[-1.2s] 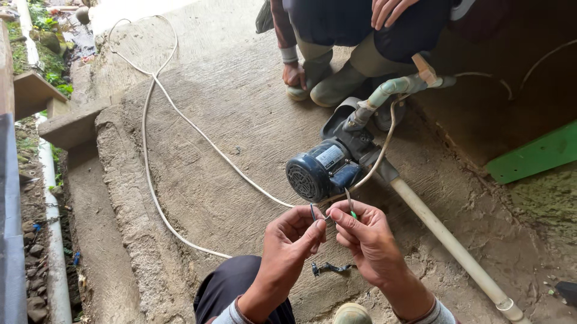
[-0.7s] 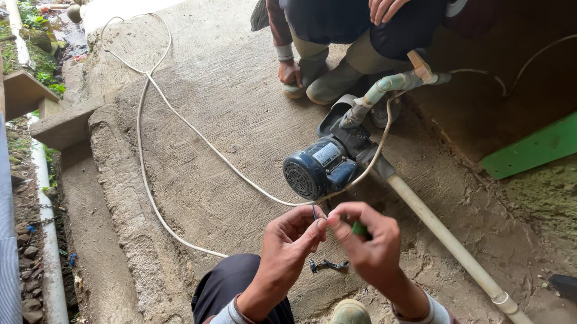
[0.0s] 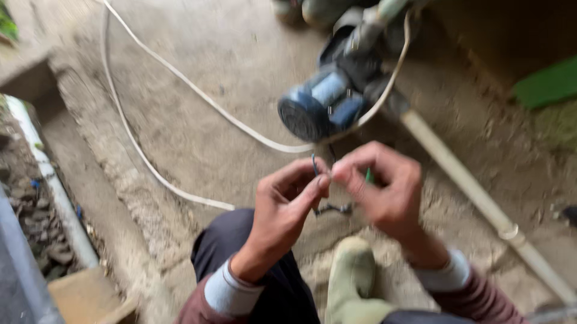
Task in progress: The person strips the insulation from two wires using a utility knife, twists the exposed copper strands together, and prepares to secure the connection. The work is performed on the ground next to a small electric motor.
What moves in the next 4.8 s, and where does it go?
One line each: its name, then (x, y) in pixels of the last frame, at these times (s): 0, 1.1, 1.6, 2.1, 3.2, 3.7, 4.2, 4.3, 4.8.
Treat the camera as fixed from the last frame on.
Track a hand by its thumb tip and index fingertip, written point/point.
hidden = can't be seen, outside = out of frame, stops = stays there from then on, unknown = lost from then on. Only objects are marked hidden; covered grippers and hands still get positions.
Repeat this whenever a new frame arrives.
green-handled utility knife: (369, 176) (360, 159) (371, 149) (371, 154) (333, 186) (330, 187) (330, 181) stops
white power cable with two wire ends: (319, 176) (324, 164) (326, 164) (327, 166) (313, 184) stops
left hand: (327, 180)/(330, 171) (325, 169)/(323, 161) (327, 167)/(324, 162) (327, 171)/(325, 162) (314, 189)/(318, 184) (311, 187)/(319, 196) (310, 187)/(316, 211) stops
right hand: (339, 169)/(341, 169) (348, 162)/(344, 158) (355, 158)/(355, 157) (357, 167)/(354, 163) (340, 184)/(315, 170) (338, 186)/(315, 175) (342, 176)/(313, 171) (343, 175)/(313, 168) (339, 178)/(315, 174)

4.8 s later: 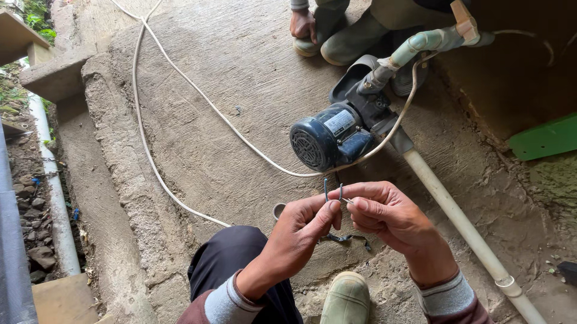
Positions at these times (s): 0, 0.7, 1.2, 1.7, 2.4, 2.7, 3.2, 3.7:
green-handled utility knife: (351, 202) (347, 206) (346, 216) (378, 226) (366, 212) (370, 196) (339, 206) (339, 209)
white power cable with two wire ends: (334, 200) (334, 203) (337, 215) (317, 208) (330, 216) (315, 199) (323, 200) (325, 204)
left hand: (336, 204)/(339, 226) (333, 215)/(334, 206) (337, 228)/(333, 218) (318, 218)/(327, 214) (332, 223)/(338, 222) (319, 206)/(319, 199) (321, 206)/(322, 198) (324, 209)/(325, 205)
right hand: (359, 200)/(335, 195) (354, 209)/(342, 196) (347, 219)/(342, 209) (350, 226)/(343, 201) (350, 217)/(339, 199) (368, 186)/(342, 179) (349, 207)/(325, 189) (351, 211)/(331, 201)

